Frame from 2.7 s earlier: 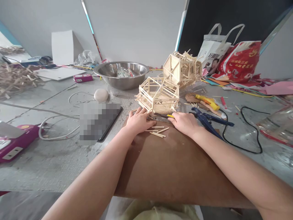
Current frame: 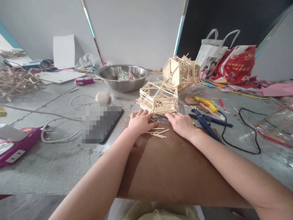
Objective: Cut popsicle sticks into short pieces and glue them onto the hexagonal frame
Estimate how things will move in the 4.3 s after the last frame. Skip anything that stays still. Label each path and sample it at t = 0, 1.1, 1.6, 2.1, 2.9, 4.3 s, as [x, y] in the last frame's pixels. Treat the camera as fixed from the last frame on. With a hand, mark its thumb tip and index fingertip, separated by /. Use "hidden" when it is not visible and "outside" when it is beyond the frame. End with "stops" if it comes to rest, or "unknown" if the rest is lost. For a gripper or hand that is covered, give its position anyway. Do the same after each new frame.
yellow utility knife: [174, 114] [173, 116] [181, 120] [176, 117] [176, 118] hidden
left hand: [158, 124]/[154, 116] [158, 124]/[154, 114] [159, 124]/[153, 114] [158, 124]/[154, 113] [158, 124]/[154, 114] [150, 116]/[153, 110]
right hand: [170, 119]/[168, 118] [165, 120]/[167, 120] [169, 121]/[171, 121] [165, 118]/[168, 118] [165, 120]/[168, 120] [172, 117]/[175, 120]

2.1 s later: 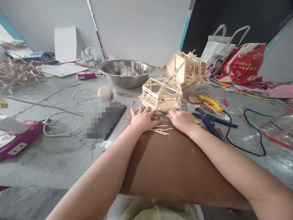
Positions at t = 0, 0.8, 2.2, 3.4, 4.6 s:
left hand: [161, 122]/[157, 111] [161, 121]/[156, 111] [153, 113]/[156, 107] [156, 114]/[157, 110] [168, 125]/[162, 116]
right hand: [169, 115]/[171, 116] [168, 117]/[170, 118] [175, 116]/[177, 118] [175, 116]/[177, 118] [177, 119]/[168, 112]

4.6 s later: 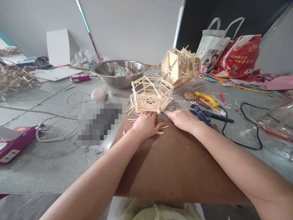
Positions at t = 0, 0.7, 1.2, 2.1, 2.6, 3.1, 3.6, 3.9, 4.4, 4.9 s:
right hand: [172, 118]/[164, 111] [171, 115]/[168, 112] [170, 115]/[165, 112] [170, 115]/[167, 113] [170, 115]/[169, 114] [170, 115]/[167, 113] [171, 116]/[169, 115] [170, 114]/[167, 112] [169, 112]/[166, 110] [169, 111]/[165, 110]

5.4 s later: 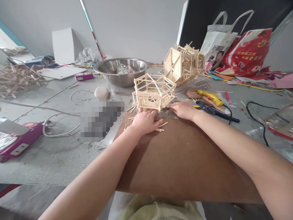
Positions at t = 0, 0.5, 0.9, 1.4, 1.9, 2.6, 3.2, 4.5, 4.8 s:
yellow utility knife: [186, 107] [188, 107] [186, 108] [189, 111] [189, 110] [188, 110] [190, 111] [193, 109] [193, 109]
right hand: [171, 110]/[167, 108] [171, 110]/[168, 109] [171, 112]/[169, 111] [172, 112]/[171, 112] [171, 111]/[169, 110] [171, 112]/[171, 112] [171, 114]/[173, 115] [167, 110]/[168, 112] [161, 110]/[163, 111]

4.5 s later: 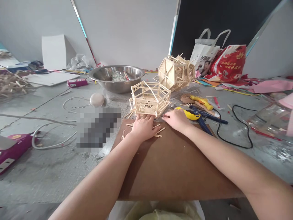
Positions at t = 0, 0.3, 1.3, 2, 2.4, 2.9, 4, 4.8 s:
yellow utility knife: [188, 114] [188, 114] [188, 114] [188, 114] [185, 113] [183, 111] [191, 102] [179, 115]
bunch of cut wooden sticks: [157, 133] [157, 133] [157, 133] [157, 133] [157, 133] [157, 133] [149, 128] [140, 128]
left hand: [161, 127]/[155, 120] [160, 128]/[156, 120] [158, 127]/[155, 122] [152, 124]/[151, 127] [150, 123]/[149, 127] [142, 123]/[143, 126] [161, 131]/[158, 129] [167, 139]/[165, 127]
right hand: [164, 116]/[165, 117] [158, 116]/[159, 117] [166, 114]/[168, 117] [165, 117]/[164, 118] [174, 114]/[174, 114] [182, 114]/[181, 110] [191, 106]/[194, 105] [175, 110]/[178, 110]

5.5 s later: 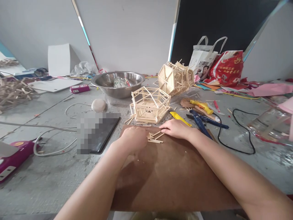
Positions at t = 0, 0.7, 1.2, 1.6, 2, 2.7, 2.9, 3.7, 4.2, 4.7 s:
yellow hot glue gun: [202, 107] [202, 107] [204, 104] [206, 103] stops
short wooden stick piece: hidden hidden hidden hidden hidden [190, 103] [187, 108] hidden hidden hidden
left hand: [145, 138]/[144, 142] [160, 145]/[154, 132] [161, 144]/[154, 131] unknown
right hand: [163, 130]/[160, 129] [208, 115]/[208, 114] [203, 109]/[210, 109] [207, 108]/[212, 108] [195, 107]/[191, 107] [190, 105]/[190, 107] [188, 110]/[189, 112] [185, 106]/[183, 106] [183, 107]/[181, 108] [181, 114]/[182, 115]

